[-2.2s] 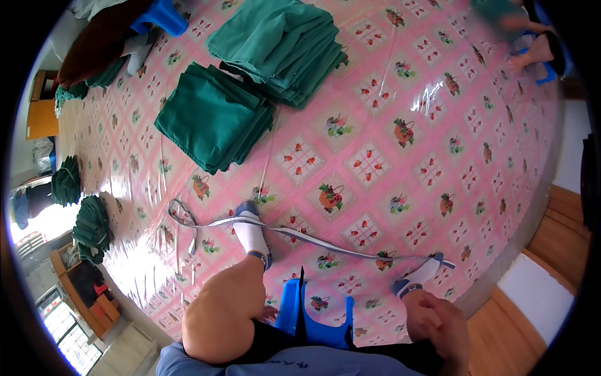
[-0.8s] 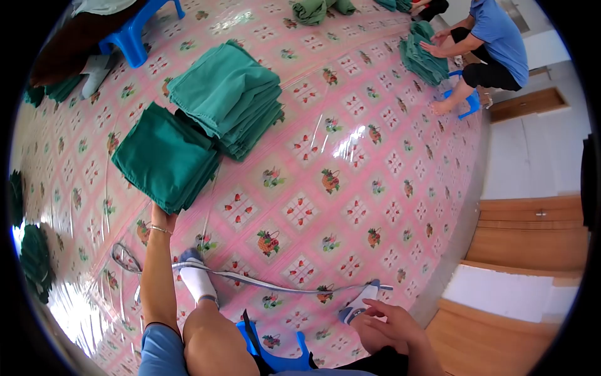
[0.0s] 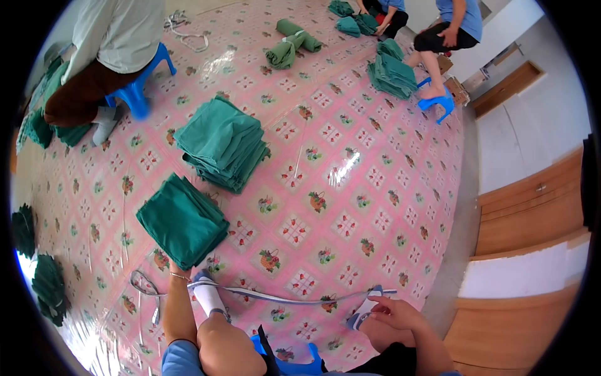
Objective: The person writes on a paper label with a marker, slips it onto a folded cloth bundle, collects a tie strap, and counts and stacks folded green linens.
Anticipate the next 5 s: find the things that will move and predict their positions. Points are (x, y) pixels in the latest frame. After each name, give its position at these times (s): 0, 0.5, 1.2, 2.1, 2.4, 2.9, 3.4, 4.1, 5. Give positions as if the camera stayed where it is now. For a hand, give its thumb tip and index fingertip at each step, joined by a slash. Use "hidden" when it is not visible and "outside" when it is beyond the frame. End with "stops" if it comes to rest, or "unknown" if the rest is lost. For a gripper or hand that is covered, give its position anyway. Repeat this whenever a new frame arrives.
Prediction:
small dark green folded linen stack: (182, 221) (195, 248) (342, 310) (331, 322) (315, 314) (298, 297) stops
light teal folded linen stack: (222, 143) (222, 143) (222, 143) (222, 143) (222, 143) (222, 143) (222, 143) (222, 144) (199, 215)
left hand: (173, 245)/(181, 238) (177, 269)/(191, 260) (255, 339)/(273, 318) (291, 341)/(307, 332) (281, 330)/(296, 323) (271, 297)/(260, 286) (256, 261)/(237, 254) (241, 180)/(226, 179) (177, 236)/(174, 236)
right hand: (373, 317)/(371, 299) (390, 333)/(389, 314) (411, 326)/(414, 308) (407, 327)/(408, 312) (411, 328)/(412, 312) (394, 324)/(394, 307) (304, 302)/(326, 276) (294, 286)/(306, 268) (295, 287)/(307, 265)

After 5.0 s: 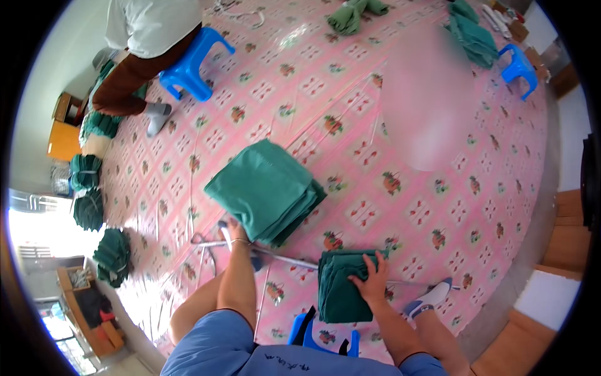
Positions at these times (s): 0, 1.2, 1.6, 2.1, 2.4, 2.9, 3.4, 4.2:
light teal folded linen stack: (265, 192) (399, 214) hidden outside hidden hidden hidden hidden
left hand: (240, 213)/(238, 211) (341, 264)/(348, 215) outside outside outside unknown
right hand: (350, 277)/(366, 256) (468, 202)/(475, 161) unknown

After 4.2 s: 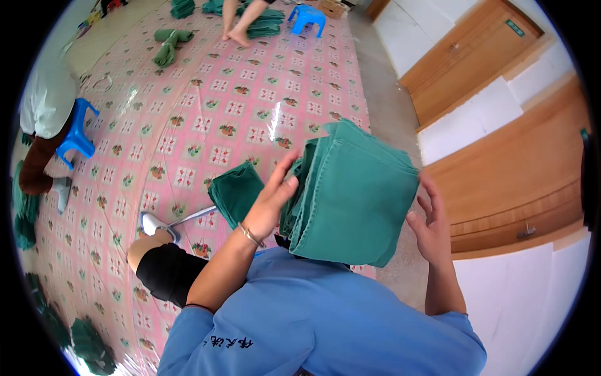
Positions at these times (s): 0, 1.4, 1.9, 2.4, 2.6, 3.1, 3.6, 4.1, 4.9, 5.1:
light teal folded linen stack: (349, 195) (352, 188) (305, 169) (252, 194) (247, 198) (235, 190) (236, 187) (236, 187) (244, 197) (243, 198)
left hand: (294, 177)/(296, 154) (314, 186)/(302, 165) (246, 178)/(236, 162) (225, 204)/(226, 201) (227, 201)/(230, 199) (221, 168)/(203, 156) (251, 190)/(236, 170) (254, 190)/(240, 169) unknown
right hand: (404, 219)/(419, 182) (404, 207)/(388, 205) (348, 144)/(332, 148) (268, 177)/(267, 181) (265, 173)/(263, 174) (278, 155)/(272, 159) (268, 151)/(262, 154) (265, 151)/(256, 153) (268, 154)/(264, 167) (265, 157)/(255, 167)

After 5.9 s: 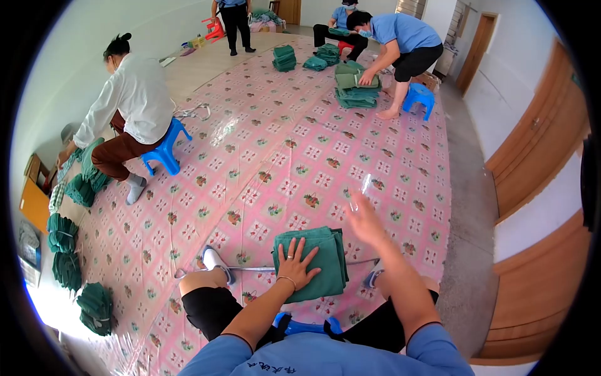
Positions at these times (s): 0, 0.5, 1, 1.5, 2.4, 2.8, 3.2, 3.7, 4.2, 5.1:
left hand: (320, 270)/(316, 248) (320, 251)/(321, 231) (352, 112)/(349, 88) (342, 117)/(342, 91) (325, 120)/(326, 93) (320, 128)/(322, 98) (320, 116)/(322, 95) (329, 114)/(333, 92) (316, 123)/(322, 97) (333, 265)/(337, 243)
right hand: (345, 209)/(351, 191) (343, 258)/(342, 237) (346, 248)/(346, 227) (350, 250)/(348, 228) (349, 248)/(346, 226) (349, 247)/(346, 226) (349, 249)/(346, 226) (354, 247)/(351, 225) (353, 249)/(349, 227) (364, 252)/(363, 233)

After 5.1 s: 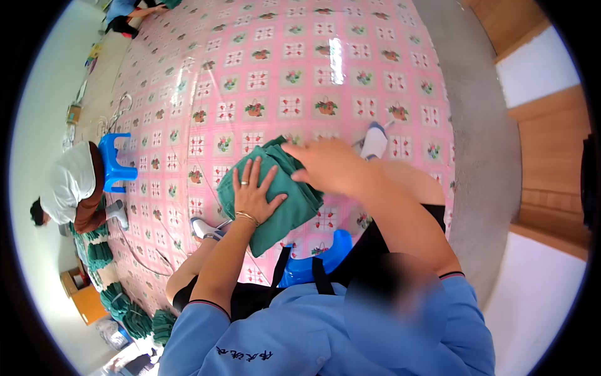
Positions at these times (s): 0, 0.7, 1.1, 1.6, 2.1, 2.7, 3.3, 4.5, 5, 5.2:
tall mixed green folded linen stack: outside outside outside outside outside outside (161, 12) (304, 174) (294, 174) (290, 177)
left hand: (285, 195)/(276, 167) (277, 199)/(266, 172) (276, 199)/(266, 170) (188, 164)/(191, 156) (150, 198)/(164, 185) (114, 178)/(134, 159) (115, 151)/(119, 126) (215, 227)/(224, 220) (255, 221)/(260, 198) (250, 212)/(249, 199)
right hand: (300, 178)/(290, 148) (282, 210)/(264, 185) (289, 206)/(276, 179) (283, 199)/(273, 169) (271, 202)/(264, 175) (124, 91)/(120, 55) unknown

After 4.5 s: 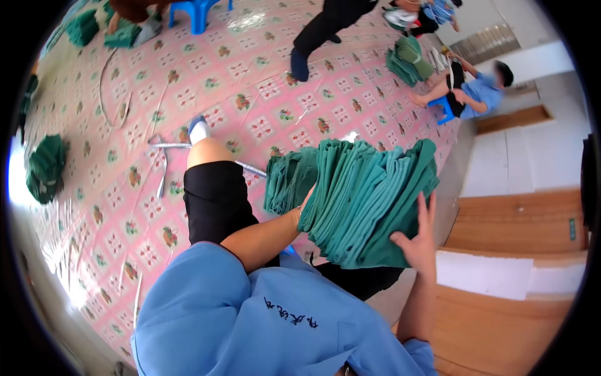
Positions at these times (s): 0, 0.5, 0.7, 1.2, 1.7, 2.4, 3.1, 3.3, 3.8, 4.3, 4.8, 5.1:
tall mixed green folded linen stack: (368, 202) (335, 192) (326, 188) (334, 186) (331, 175) (337, 185) (326, 179) stops
left hand: (331, 175)/(353, 182) (322, 194)/(332, 185) (312, 184)/(314, 175) (311, 151)/(301, 136) (306, 149)/(301, 135) (359, 213)/(382, 187) (355, 212)/(372, 181) (360, 210)/(375, 179) (373, 218)/(387, 190) (352, 233)/(362, 223) (353, 233)/(373, 223) (356, 219)/(375, 221)
right hand: (388, 236)/(421, 192) (353, 217)/(375, 176) (345, 217)/(367, 184) (333, 208)/(357, 171) (319, 186)/(336, 152) (365, 183)/(380, 163) (369, 184)/(371, 175) (370, 179)/(369, 171) (384, 232)/(387, 220) (382, 237)/(381, 232) (372, 238)/(381, 226) (381, 236)/(391, 228)

